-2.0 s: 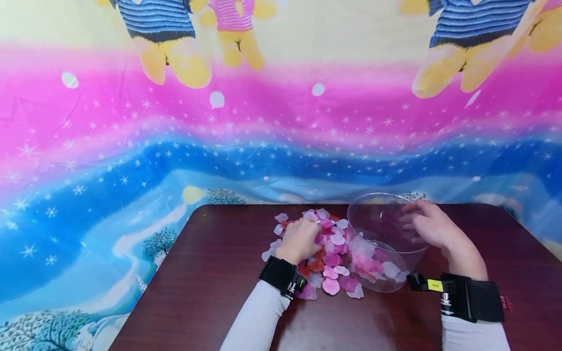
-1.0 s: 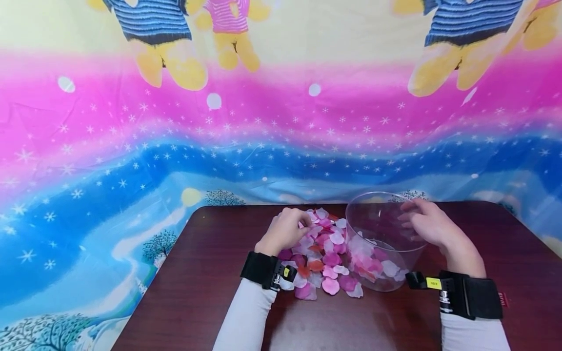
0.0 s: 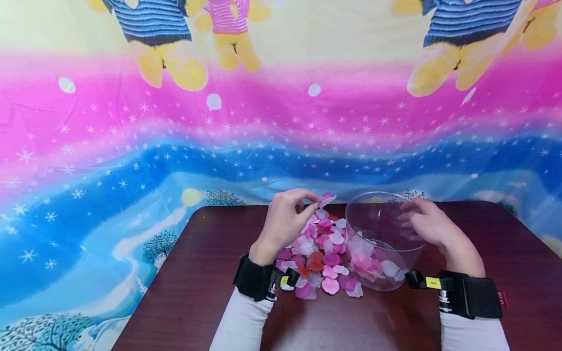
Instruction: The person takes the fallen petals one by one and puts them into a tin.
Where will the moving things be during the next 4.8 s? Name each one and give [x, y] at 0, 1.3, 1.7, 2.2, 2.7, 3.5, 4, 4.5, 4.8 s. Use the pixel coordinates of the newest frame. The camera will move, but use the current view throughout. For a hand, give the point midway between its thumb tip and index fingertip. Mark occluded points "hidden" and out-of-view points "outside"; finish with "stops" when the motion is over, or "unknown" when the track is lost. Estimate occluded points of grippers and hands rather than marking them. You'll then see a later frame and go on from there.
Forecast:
pink and white petal: [326, 200] [372, 225] [359, 249] hidden hidden hidden hidden hidden hidden
left hand: [321, 203] [367, 227] [365, 224] [328, 206] [304, 212] [297, 227] [298, 226] [296, 224] [294, 218]

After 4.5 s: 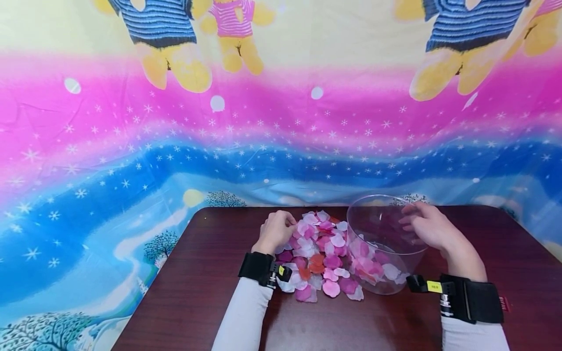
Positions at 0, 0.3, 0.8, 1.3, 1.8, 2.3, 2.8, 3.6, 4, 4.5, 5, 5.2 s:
light pink petal: [300, 226] [301, 221] [304, 212] [310, 200] [344, 198] [371, 225] [359, 247] hidden hidden hidden hidden hidden
magenta petal: [332, 262] [332, 262] [332, 262] [332, 262] [332, 262] [332, 262] [332, 262] [332, 262] [334, 260] [334, 254] [325, 244] [320, 234]
left hand: [297, 226] [295, 220] [297, 211] [302, 200] [336, 200] [365, 224] [348, 214] [334, 245] [334, 261] [330, 259] [321, 243] [315, 232]

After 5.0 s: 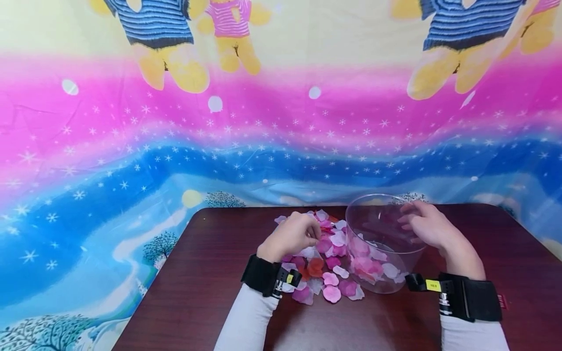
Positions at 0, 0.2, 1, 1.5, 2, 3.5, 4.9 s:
magenta petal: [323, 244] [318, 234] [346, 210] [366, 228] [365, 237] hidden hidden
left hand: [320, 242] [314, 231] [341, 213] [362, 226] [361, 226] [335, 251] [330, 242]

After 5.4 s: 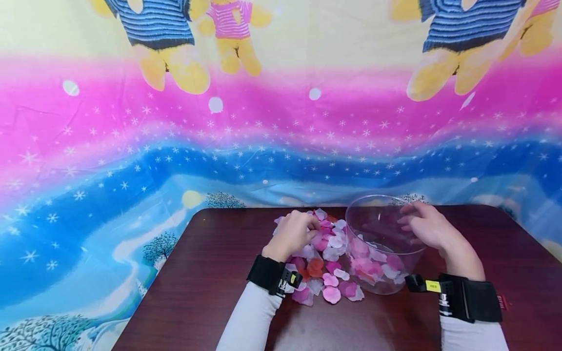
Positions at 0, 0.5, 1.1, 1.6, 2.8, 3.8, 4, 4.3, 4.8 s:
magenta petal: [320, 236] [318, 222] [355, 211] [371, 227] hidden hidden hidden hidden hidden
left hand: [319, 231] [318, 219] [351, 214] [367, 226] [307, 215] [295, 231] stops

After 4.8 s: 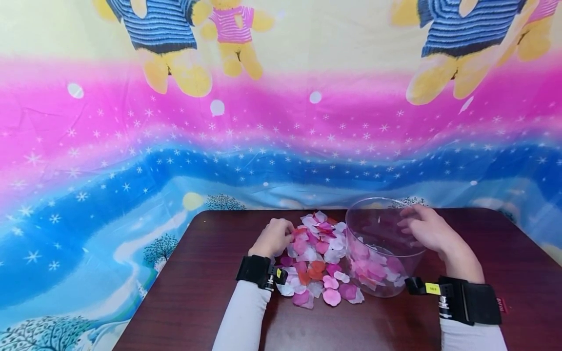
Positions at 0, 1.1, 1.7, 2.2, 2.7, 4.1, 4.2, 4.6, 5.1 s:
deep pink petal: [296, 233] [303, 217] [328, 213] [364, 227] hidden hidden hidden hidden hidden
left hand: [295, 235] [302, 218] [330, 216] [363, 232] [365, 233] [289, 245] [290, 246] [293, 246] [291, 239]

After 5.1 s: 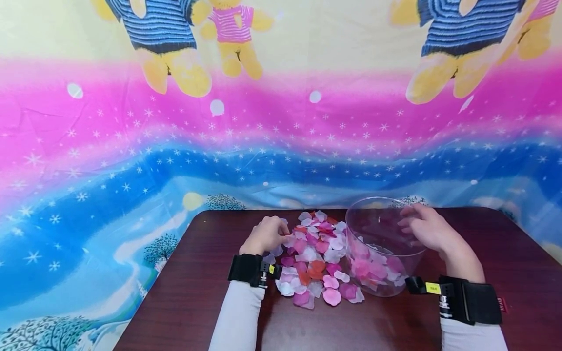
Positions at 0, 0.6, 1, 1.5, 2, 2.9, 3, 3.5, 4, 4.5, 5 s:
pale pink petal cluster: [289, 240] [294, 231] [303, 220] [314, 204] [354, 212] [360, 251] hidden hidden hidden hidden hidden
left hand: [291, 239] [293, 229] [300, 219] [311, 202] [347, 209] [361, 223] [359, 221] [316, 209] [294, 218] [298, 230] [299, 233]

